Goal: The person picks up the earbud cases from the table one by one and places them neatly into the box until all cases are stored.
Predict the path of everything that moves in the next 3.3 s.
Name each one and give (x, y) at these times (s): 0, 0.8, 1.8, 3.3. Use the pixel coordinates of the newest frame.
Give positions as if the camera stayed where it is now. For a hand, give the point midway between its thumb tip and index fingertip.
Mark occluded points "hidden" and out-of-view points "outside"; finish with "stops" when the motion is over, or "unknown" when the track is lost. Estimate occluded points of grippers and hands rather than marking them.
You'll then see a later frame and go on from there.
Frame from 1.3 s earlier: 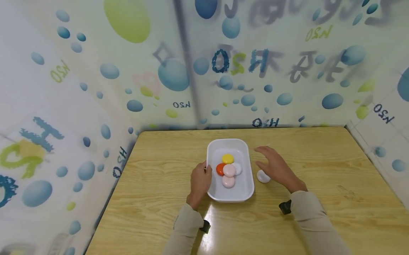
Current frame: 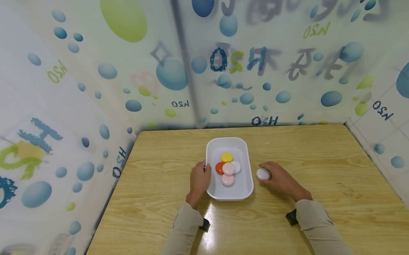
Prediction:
white earbud case: (263, 174) (263, 174) (255, 163) (238, 185)
right hand: (257, 173) (256, 174) (249, 164) (230, 178)

